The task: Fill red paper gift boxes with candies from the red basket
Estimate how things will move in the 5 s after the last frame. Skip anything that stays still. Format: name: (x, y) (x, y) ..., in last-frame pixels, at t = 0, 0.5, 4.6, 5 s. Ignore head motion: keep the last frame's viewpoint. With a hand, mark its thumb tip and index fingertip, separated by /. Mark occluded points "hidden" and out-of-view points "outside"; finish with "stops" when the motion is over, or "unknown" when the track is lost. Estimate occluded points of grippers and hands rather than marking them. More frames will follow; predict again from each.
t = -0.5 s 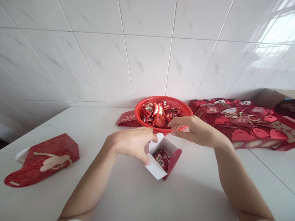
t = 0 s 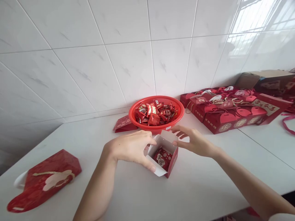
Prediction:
right hand: (172, 142)/(168, 132) (172, 163)/(165, 154) outside outside

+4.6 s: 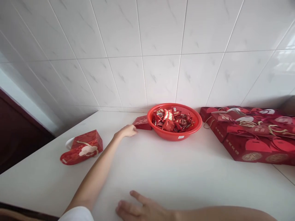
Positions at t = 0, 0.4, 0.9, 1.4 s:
red floral gift box: (142, 123) (142, 123) (140, 120) (133, 120)
left hand: (137, 133)/(136, 135) (136, 128)/(134, 122) (132, 119)/(134, 119) (125, 114)/(126, 113)

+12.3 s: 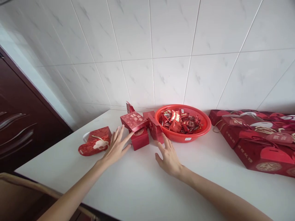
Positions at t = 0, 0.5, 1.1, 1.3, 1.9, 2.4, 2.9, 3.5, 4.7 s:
red gift box with cream figure and cord: (96, 141) (109, 131) (121, 119) stops
red floral gift box with white lining: (156, 130) (152, 129) (162, 143) (165, 144) (174, 153) stops
left hand: (128, 143)/(134, 133) (124, 139)/(112, 126) (146, 122)/(145, 124) (162, 131)/(159, 132) (171, 132)/(171, 136) (174, 139)/(173, 139) (172, 116)/(166, 123) (177, 123)/(181, 116) (180, 114)/(181, 111)
right hand: (158, 155)/(153, 144) (159, 148)/(154, 136) (175, 163)/(167, 153) (178, 162)/(171, 153) (186, 144)/(182, 135) (183, 140)/(179, 141) (187, 113)/(187, 116) (185, 117)/(186, 115) (183, 116)/(181, 114)

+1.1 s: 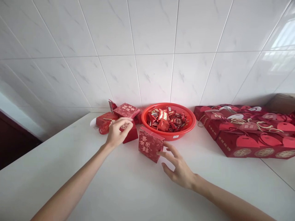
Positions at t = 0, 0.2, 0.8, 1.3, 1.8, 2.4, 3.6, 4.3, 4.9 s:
red floral gift box with white lining: (151, 144) (154, 146) (163, 153) stops
handful of wrapped candies: hidden hidden hidden hidden hidden (172, 115) (171, 111) (180, 110) (180, 110)
left hand: (132, 124)/(131, 126) (149, 132)/(146, 134) (159, 132)/(159, 136) (162, 139)/(161, 139) (159, 115)/(154, 123) (165, 122)/(169, 115) (167, 113)/(168, 110) (163, 132)/(172, 131) (161, 132)/(164, 133)
right hand: (164, 163)/(156, 155) (167, 162)/(160, 154) (174, 143)/(169, 134) (171, 139)/(167, 141) (173, 111)/(174, 114) (172, 115)/(173, 113) (169, 114)/(168, 113) (176, 110)/(177, 110) (176, 111)/(177, 110)

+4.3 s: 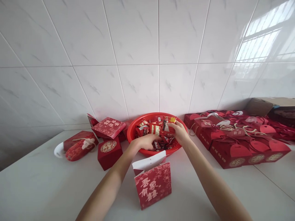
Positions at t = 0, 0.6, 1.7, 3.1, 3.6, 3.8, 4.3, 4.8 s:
handful of wrapped candies: (171, 122) (171, 123) (165, 125) (166, 126) stops
left hand: (154, 149)/(165, 146) (151, 149)/(156, 149) (160, 129)/(159, 135) (159, 142)/(161, 143) (155, 151)/(161, 144) (156, 148)/(162, 142) (157, 131)/(160, 132) (150, 144)/(154, 142)
right hand: (167, 123)/(168, 122) (166, 124)/(167, 123) (162, 127)/(161, 120) (165, 122)/(166, 125) stops

